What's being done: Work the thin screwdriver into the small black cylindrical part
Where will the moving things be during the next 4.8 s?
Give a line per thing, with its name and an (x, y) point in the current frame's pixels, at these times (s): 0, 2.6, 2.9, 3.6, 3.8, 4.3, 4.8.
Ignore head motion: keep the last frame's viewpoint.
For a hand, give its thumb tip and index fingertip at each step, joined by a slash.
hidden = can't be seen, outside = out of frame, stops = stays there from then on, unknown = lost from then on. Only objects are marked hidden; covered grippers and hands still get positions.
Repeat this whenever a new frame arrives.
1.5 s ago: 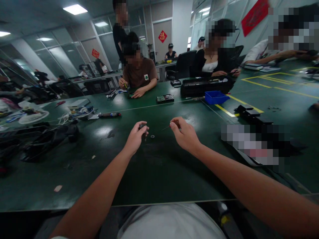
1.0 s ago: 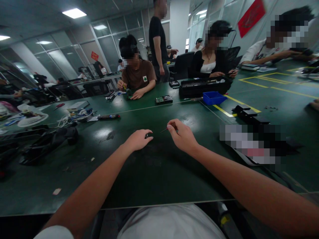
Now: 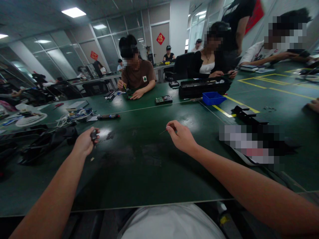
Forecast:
thin red-handled screwdriver: (168, 129) (167, 130) (167, 130) (166, 133) (168, 137) (168, 129) (168, 129)
small black cylindrical part: hidden hidden (48, 145) (140, 127) (151, 134) (156, 138) (155, 138)
small round end cap: hidden hidden hidden hidden (152, 134) (158, 138) (158, 137)
right hand: (168, 127)/(167, 128) (166, 129)/(166, 129) (166, 129)/(166, 129) (164, 130)/(166, 133) (166, 128)/(169, 133) (173, 121)/(171, 124) (170, 123)/(171, 126)

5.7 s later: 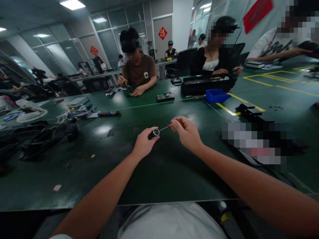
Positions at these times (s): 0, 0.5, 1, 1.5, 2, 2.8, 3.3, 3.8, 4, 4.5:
right hand: (173, 121)/(171, 122) (178, 116)/(175, 120) (174, 120)/(172, 122) (171, 124)/(170, 125) (172, 125)/(170, 122) (175, 119)/(173, 122) (172, 120)/(171, 123) (176, 120)/(174, 121) (172, 123)/(170, 124) (173, 123)/(171, 123)

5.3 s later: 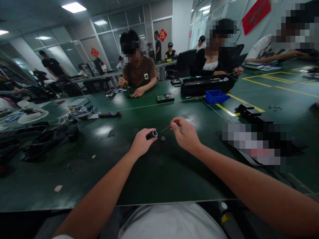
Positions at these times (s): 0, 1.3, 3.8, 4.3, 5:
small black cylindrical part: (152, 135) (160, 134) hidden hidden hidden
left hand: (155, 138)/(156, 130) (163, 138)/(163, 136) unknown
right hand: (172, 124)/(171, 124) (165, 129)/(172, 131) stops

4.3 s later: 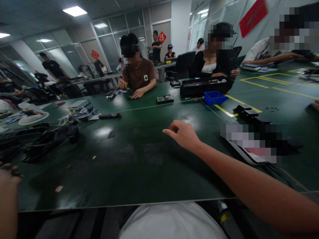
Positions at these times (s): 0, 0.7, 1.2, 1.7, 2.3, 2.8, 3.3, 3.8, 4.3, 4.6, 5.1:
thin red-handled screwdriver: (173, 129) (172, 129) (172, 130) (172, 129) (168, 127) (166, 129) (166, 131) (166, 131) (166, 131) (165, 130) (167, 128)
small black cylindrical part: hidden (89, 131) (154, 134) (154, 137) (153, 135) stops
right hand: (164, 131)/(172, 132) (164, 131)/(173, 132) (164, 131)/(170, 133) (165, 130)/(169, 133) (173, 122)/(171, 122) (168, 126)/(169, 128) (167, 127)/(168, 130) (168, 126)/(167, 129) (170, 125)/(167, 125) (169, 125)/(167, 128) (173, 121)/(171, 124)

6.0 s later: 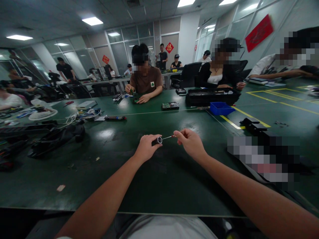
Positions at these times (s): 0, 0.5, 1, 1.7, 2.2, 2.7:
thin red-handled screwdriver: (171, 137) (172, 137) (175, 136) (174, 137) (177, 133) (178, 133)
small black cylindrical part: (157, 141) (157, 141) (156, 140) (156, 142) (154, 136) (167, 150)
small round end cap: (159, 140) (159, 140) (159, 139) (160, 142) (169, 151) hidden
left hand: (161, 145)/(162, 136) (161, 144)/(162, 136) (159, 143)/(161, 135) (159, 145)/(161, 138) (158, 139)/(158, 134) (170, 153)/(170, 149)
right hand: (174, 131)/(175, 137) (176, 132)/(174, 133) (180, 129)/(179, 132) (177, 131)/(176, 135) (181, 128)/(179, 130) (181, 127)/(179, 130)

